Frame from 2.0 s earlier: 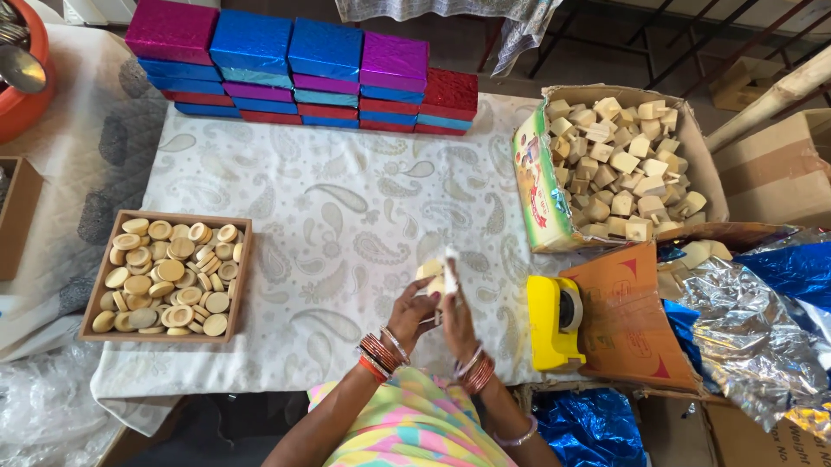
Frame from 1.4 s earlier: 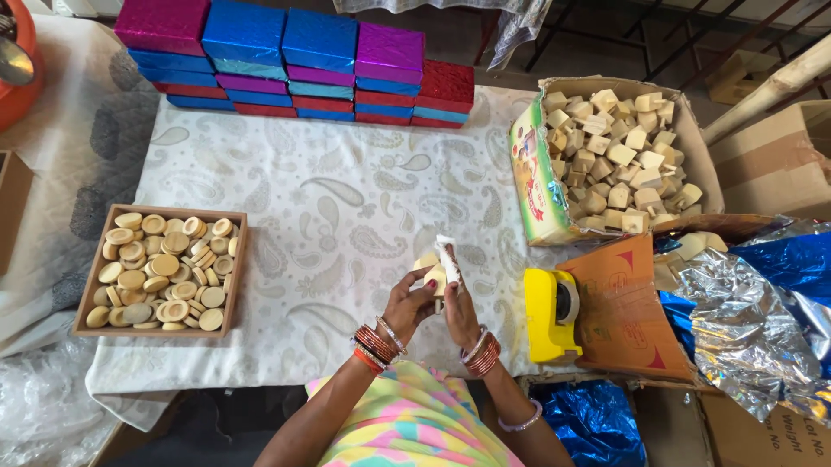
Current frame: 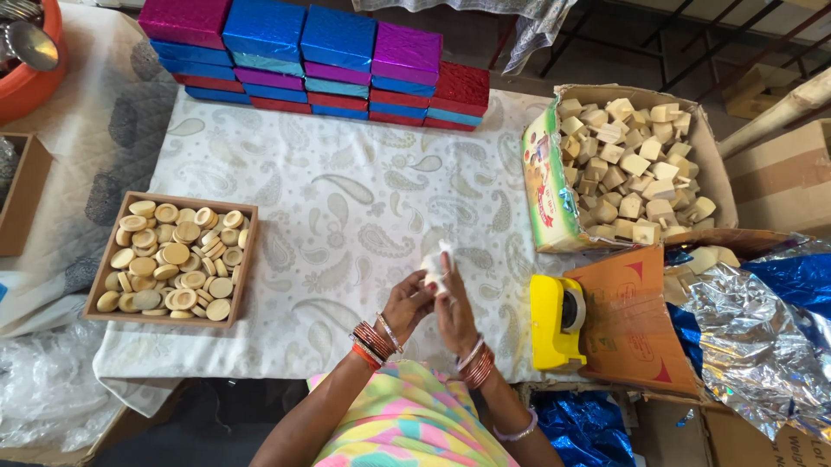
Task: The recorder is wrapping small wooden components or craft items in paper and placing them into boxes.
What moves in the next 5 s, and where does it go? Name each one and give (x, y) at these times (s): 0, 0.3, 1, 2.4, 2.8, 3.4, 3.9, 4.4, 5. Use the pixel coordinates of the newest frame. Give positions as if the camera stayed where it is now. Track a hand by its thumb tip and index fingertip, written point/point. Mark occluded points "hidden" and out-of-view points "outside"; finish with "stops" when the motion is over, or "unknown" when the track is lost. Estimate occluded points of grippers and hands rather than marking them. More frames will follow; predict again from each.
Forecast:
white paper sheet: (438, 267) (434, 276) (454, 255) (439, 274) (434, 277) (447, 255) (469, 240) (464, 248) (452, 265)
small wooden spinning top: hidden (424, 269) (444, 288) (424, 278) (427, 265) (437, 258) (457, 267) (454, 274) (440, 265)
left hand: (428, 289)/(430, 271) (424, 279)/(427, 261) (434, 294)/(437, 275) (424, 281)/(425, 269) (422, 268)/(428, 261) (441, 263)/(438, 250) (452, 275)/(456, 257) (447, 283)/(449, 263) (440, 276)/(440, 259)
right hand: (438, 294)/(444, 256) (433, 310)/(440, 269) (449, 294)/(453, 258) (438, 297)/(439, 269) (438, 305)/(441, 272) (458, 282)/(461, 246) (475, 270)/(465, 249) (473, 273)/(454, 262) (461, 289)/(461, 258)

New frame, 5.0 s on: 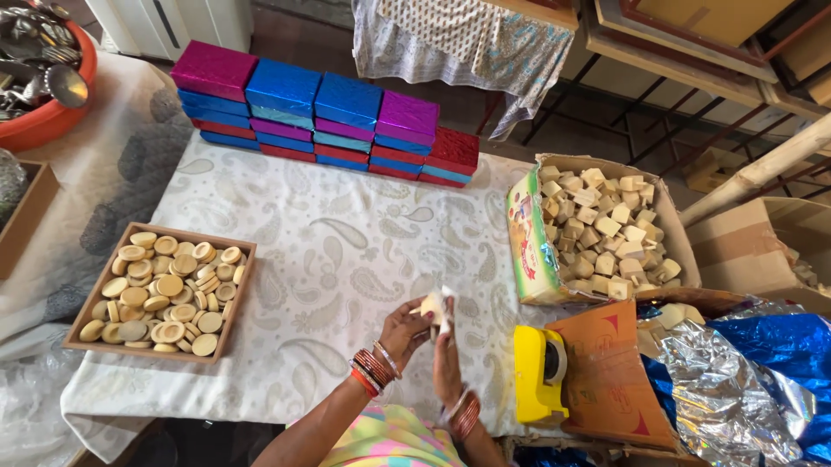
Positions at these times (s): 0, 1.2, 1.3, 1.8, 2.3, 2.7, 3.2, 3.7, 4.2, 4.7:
white paper sheet: (441, 307) (438, 305) (444, 302) (447, 309) (445, 304) (444, 300) (452, 295) (458, 302) (450, 308) (440, 322)
small wooden spinning top: (430, 307) (431, 322) (437, 325) (437, 328) (429, 319) (433, 328) (442, 321) (448, 321) (439, 317) (422, 312)
left hand: (429, 318)/(429, 302) (428, 331)/(428, 315) (432, 334)/(435, 318) (432, 337)/(434, 321) (423, 325)/(427, 311) (427, 331)/(433, 320) (436, 327)/(441, 311) (442, 326)/(446, 313) (436, 321)/(438, 312) (429, 322)/(423, 302)

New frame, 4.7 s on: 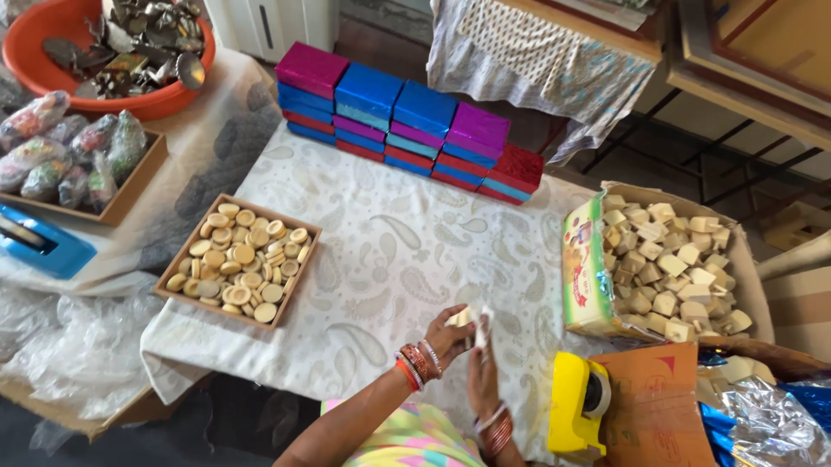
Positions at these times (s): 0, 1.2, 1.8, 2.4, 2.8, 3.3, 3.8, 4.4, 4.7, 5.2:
white paper sheet: (483, 330) (499, 313) (492, 317) (481, 328) (484, 324) (484, 327) (477, 328) (462, 328) (469, 322) (470, 296)
small wooden spinning top: (465, 318) (486, 330) (478, 323) (470, 314) (470, 318) (471, 313) (469, 314) (452, 311) (452, 320) (451, 310)
left hand: (471, 328)/(467, 308) (482, 335)/(484, 320) (478, 327)/(478, 315) (472, 324)/(472, 309) (474, 325)/(474, 312) (472, 318)/(474, 307) (468, 325)/(466, 308) (450, 314)/(453, 307) (450, 323)/(455, 318) (443, 313)/(450, 303)
right hand: (479, 342)/(486, 316) (499, 337)/(496, 313) (494, 332)/(492, 311) (481, 350)/(488, 322) (482, 346)/(489, 318) (481, 346)/(488, 318) (477, 345)/(483, 320) (460, 351)/(473, 334) (454, 328)/(471, 312) (469, 314)/(464, 305)

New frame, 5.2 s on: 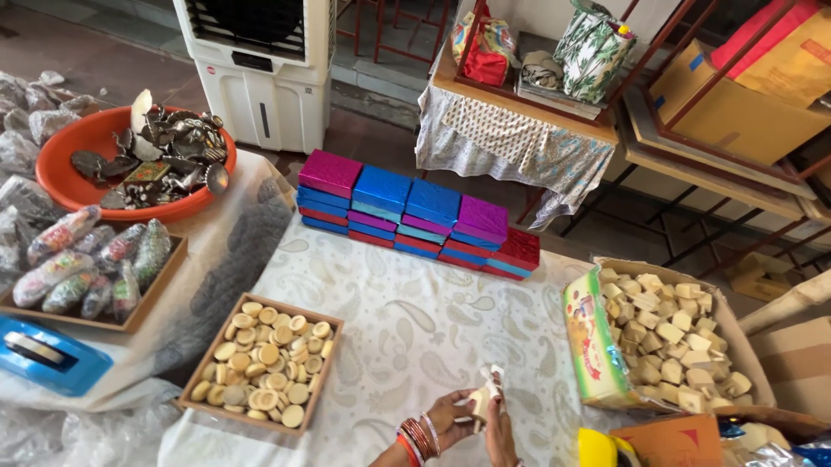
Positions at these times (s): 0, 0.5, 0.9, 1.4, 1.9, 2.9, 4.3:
white paper sheet: (492, 380) (502, 392) (515, 404) (541, 446) (518, 426) (521, 401) hidden
small wooden spinning top: (480, 401) (493, 412) (500, 413) (515, 446) (502, 425) (516, 421) (516, 438)
left hand: (474, 405)/(477, 393) (496, 419)/(497, 412) (498, 426)/(496, 414) (511, 436)/(509, 436) (509, 438)/(501, 418) (524, 426)/(514, 414) (515, 442)/(508, 430)
right hand: (494, 400)/(485, 389) (508, 412)/(500, 386) (519, 431)/(507, 405) (565, 448)/(543, 435) (524, 437)/(504, 427) (540, 416)/(518, 407) unknown

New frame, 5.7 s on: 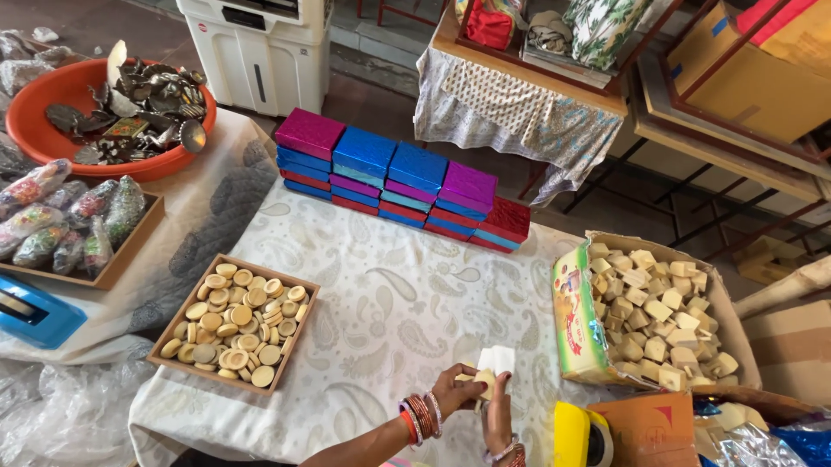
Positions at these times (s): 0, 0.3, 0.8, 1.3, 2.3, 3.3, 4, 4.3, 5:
white paper sheet: (496, 363) (476, 384) (461, 382) (461, 387) (455, 389) (451, 388) (461, 384) stops
small wooden spinning top: (484, 381) (467, 369) (459, 365) (457, 369) (445, 376) stops
left hand: (481, 382)/(479, 373) (468, 374)/(465, 365) (454, 368)/(457, 362) (455, 370)/(454, 367) (438, 380)/(448, 383) (440, 391)/(446, 394) (442, 386)/(452, 390) (444, 383)/(451, 381) (446, 389)/(448, 377)
right hand: (503, 381)/(484, 378) (477, 396)/(483, 374) (457, 393)/(472, 362) (460, 398)/(472, 368) (443, 402)/(470, 369) (453, 411)/(452, 391) (460, 404)/(468, 379) (458, 403)/(461, 380) (454, 402)/(467, 372)

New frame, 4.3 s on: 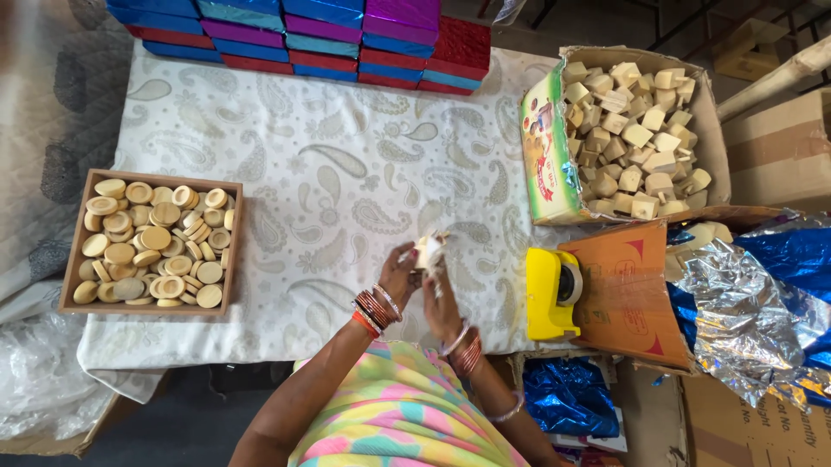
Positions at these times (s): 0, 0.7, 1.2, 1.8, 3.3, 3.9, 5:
white paper sheet: (432, 256) (430, 255) (425, 272) (464, 261) (437, 296) (457, 291) (440, 268)
small wooden spinning top: (421, 249) (418, 250) (417, 253) (416, 261) (394, 253) hidden (377, 239)
left hand: (415, 255)/(422, 250) (417, 260)/(419, 246) (412, 260)/(416, 248) (414, 256)/(413, 256) (403, 260)/(393, 239) (409, 247)/(402, 213) (424, 254)/(422, 240)
right hand: (430, 275)/(431, 250) (426, 276)/(436, 242) (422, 291)/(436, 254) (475, 278)/(456, 252) (434, 293)/(428, 276) (503, 291)/(464, 275) (435, 280)/(425, 277)

